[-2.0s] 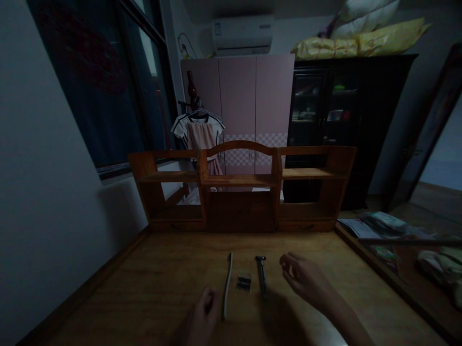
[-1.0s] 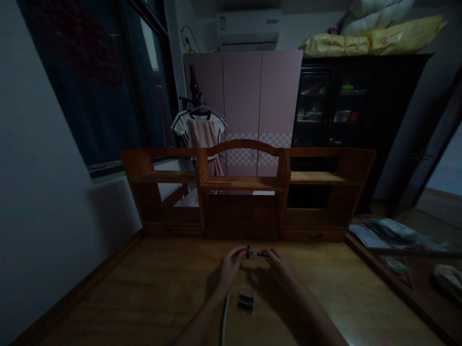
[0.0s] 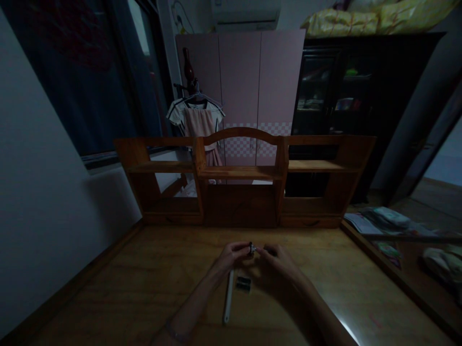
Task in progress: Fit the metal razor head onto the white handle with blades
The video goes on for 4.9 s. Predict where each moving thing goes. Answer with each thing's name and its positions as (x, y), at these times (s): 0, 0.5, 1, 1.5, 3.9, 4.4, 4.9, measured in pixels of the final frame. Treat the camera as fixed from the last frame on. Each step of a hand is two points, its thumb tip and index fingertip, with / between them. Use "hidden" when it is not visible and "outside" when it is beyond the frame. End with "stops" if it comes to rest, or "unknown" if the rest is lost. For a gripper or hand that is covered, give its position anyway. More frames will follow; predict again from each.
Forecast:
metal razor handle with dark grip: (266, 251) (266, 250) (269, 245) (275, 243) (270, 245) stops
dark razor blade cartridge: (251, 249) (251, 248) (248, 246) hidden (244, 274) stops
left hand: (250, 249)/(252, 245) (250, 249)/(253, 246) (248, 246)/(250, 243) (246, 269)/(250, 271) unknown
right hand: (259, 249)/(262, 259) (258, 249)/(263, 260) (264, 242)/(269, 254) (272, 239)/(273, 251) (268, 241)/(269, 254) (267, 242)/(267, 254) unknown

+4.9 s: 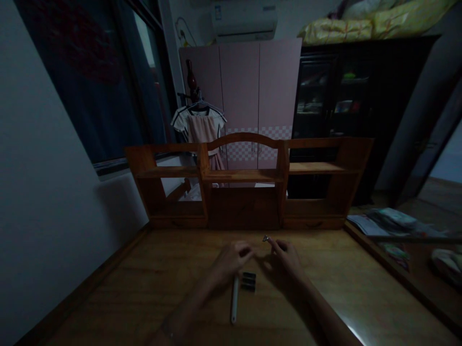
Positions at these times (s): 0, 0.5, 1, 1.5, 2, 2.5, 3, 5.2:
white toothbrush: (235, 290) (235, 290) (235, 258) (226, 240) (236, 240) (234, 237) (242, 241) (240, 243)
left hand: (258, 256)/(256, 261) (239, 256)/(239, 252) (241, 255)/(241, 255) (230, 241)/(233, 234) (237, 244)/(241, 235) (236, 242)/(239, 232) (242, 247)/(245, 234) (242, 248)/(244, 239)

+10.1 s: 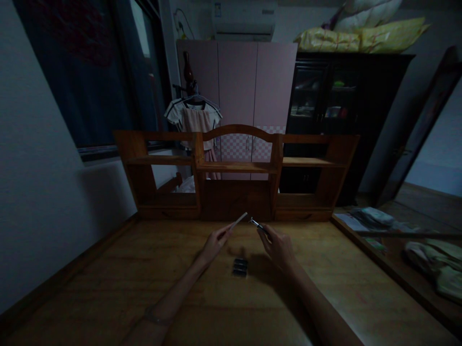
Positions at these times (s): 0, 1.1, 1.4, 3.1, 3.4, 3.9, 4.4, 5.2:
right hand: (262, 233)/(259, 227) (262, 230)/(259, 234) (262, 231)/(258, 237) unknown

